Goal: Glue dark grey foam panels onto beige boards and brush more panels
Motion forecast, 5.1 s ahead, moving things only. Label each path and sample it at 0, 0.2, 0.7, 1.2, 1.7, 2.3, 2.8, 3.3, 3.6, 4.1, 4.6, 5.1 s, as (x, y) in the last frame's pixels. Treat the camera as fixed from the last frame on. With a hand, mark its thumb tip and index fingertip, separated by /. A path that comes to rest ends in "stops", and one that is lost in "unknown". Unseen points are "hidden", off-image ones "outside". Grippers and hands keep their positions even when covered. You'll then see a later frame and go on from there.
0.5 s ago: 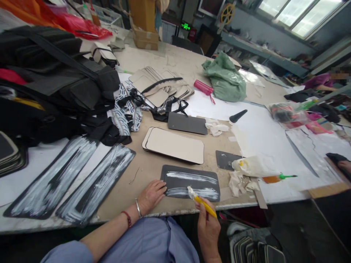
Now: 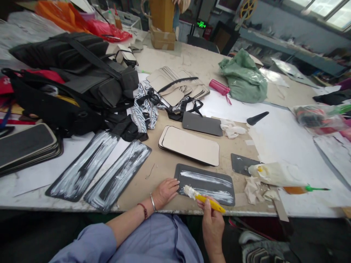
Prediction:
yellow-handled glue brush: (204, 199) (207, 200) (219, 195) (237, 192) (232, 197) (214, 190) (247, 201) (240, 205) (241, 205) (242, 205) (241, 205) (210, 199)
dark grey foam panel: (205, 185) (205, 185) (205, 185) (205, 185) (205, 185) (205, 185) (205, 185) (206, 186) (207, 186) (210, 187) (210, 187) (211, 190)
left hand: (177, 193)/(180, 189) (177, 193)/(180, 189) (177, 193)/(180, 189) (180, 193)/(180, 189) (180, 192)/(181, 189) (179, 194)/(180, 190) (178, 193)/(179, 189) (174, 186)/(178, 180) (176, 185)/(179, 181) (181, 177)/(179, 180) (183, 180)/(182, 183) (181, 184)/(182, 185)
right hand: (207, 201)/(205, 197) (209, 201)/(208, 198) (221, 195)/(218, 194) (239, 191)/(234, 191) (232, 200)/(230, 195) (218, 190)/(214, 188) (249, 202)/(246, 200) (238, 210)/(237, 202) (239, 211)/(238, 202) (239, 211)/(238, 202) (240, 211)/(237, 203) (215, 199)/(209, 196)

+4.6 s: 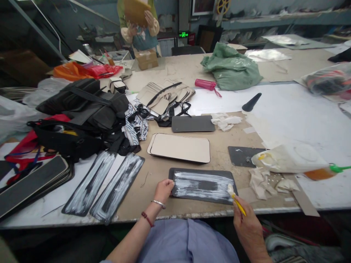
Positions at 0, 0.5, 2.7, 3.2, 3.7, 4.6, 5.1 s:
yellow-handled glue brush: (236, 200) (198, 198) (318, 211) (331, 208) (343, 205) (251, 185) (215, 178)
dark grey foam panel: (204, 186) (206, 189) hidden hidden (243, 135) stops
right hand: (234, 208)/(233, 199) (201, 197)/(198, 195) (336, 219)/(317, 210) unknown

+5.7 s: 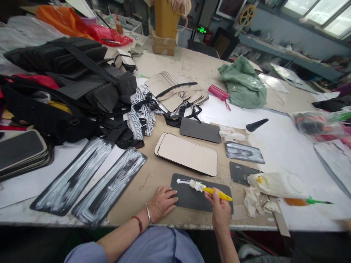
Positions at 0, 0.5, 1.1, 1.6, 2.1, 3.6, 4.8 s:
yellow-handled glue brush: (210, 191) (247, 204) (202, 208) (234, 218) (243, 219) (243, 201) (232, 214)
left hand: (174, 205)/(178, 200) (175, 205)/(179, 201) (167, 201)/(176, 199) (168, 200)/(177, 199) (167, 203)/(177, 199) (177, 204)/(177, 200) (177, 202)/(178, 194)
right hand: (215, 190)/(213, 189) (252, 204)/(245, 204) (206, 209)/(204, 206) (238, 218)/(234, 216) (245, 220)/(241, 217) (246, 206)/(242, 201) (232, 223)/(230, 210)

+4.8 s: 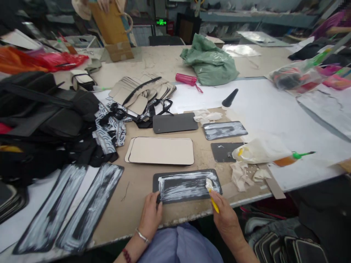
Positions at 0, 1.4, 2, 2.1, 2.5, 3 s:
yellow-handled glue brush: (212, 197) (217, 189) (213, 197) (210, 198) (195, 199) (224, 190)
left hand: (158, 203)/(160, 194) (159, 193)/(159, 195) stops
right hand: (215, 206)/(208, 194) (217, 190)/(216, 187) (214, 198)/(213, 194) (210, 199)/(209, 196) (198, 200)/(197, 197) (230, 191)/(226, 188)

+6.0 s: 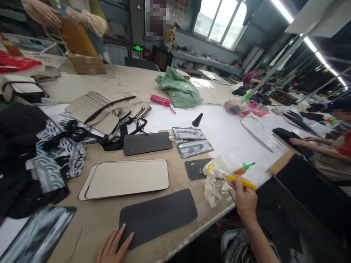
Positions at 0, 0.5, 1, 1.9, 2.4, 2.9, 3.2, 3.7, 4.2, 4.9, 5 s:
yellow-handled glue brush: (233, 178) (210, 172) (203, 203) (199, 199) (159, 214) (172, 210) (180, 208) (144, 240) (204, 217) (145, 258) outside
left hand: (119, 259)/(130, 235) (125, 248)/(133, 233) (125, 250)/(130, 237) (123, 250)/(129, 239) (119, 251)/(125, 241) (120, 251)/(125, 241) (118, 251)/(125, 240) (109, 251)/(120, 245) (114, 253)/(119, 247) (113, 252)/(119, 246) (111, 251)/(119, 245)
right hand: (237, 179)/(234, 177) (210, 175)/(207, 172) (204, 201)/(203, 198) (200, 198)/(199, 200) (159, 215)/(161, 209) unknown

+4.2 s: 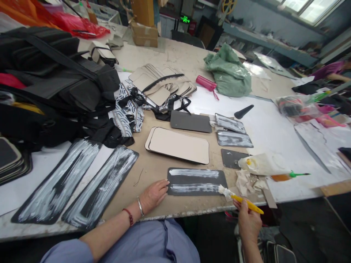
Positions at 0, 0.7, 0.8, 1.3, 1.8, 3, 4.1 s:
yellow-handled glue brush: (240, 200) (194, 204) (186, 205) (184, 200) (232, 206) (187, 182) (229, 193)
right hand: (243, 199)/(240, 199) (191, 210)/(191, 200) (185, 212)/(184, 201) (188, 202)/(187, 198) (233, 207)/(231, 207) (191, 183)/(189, 181) (230, 199)/(227, 191)

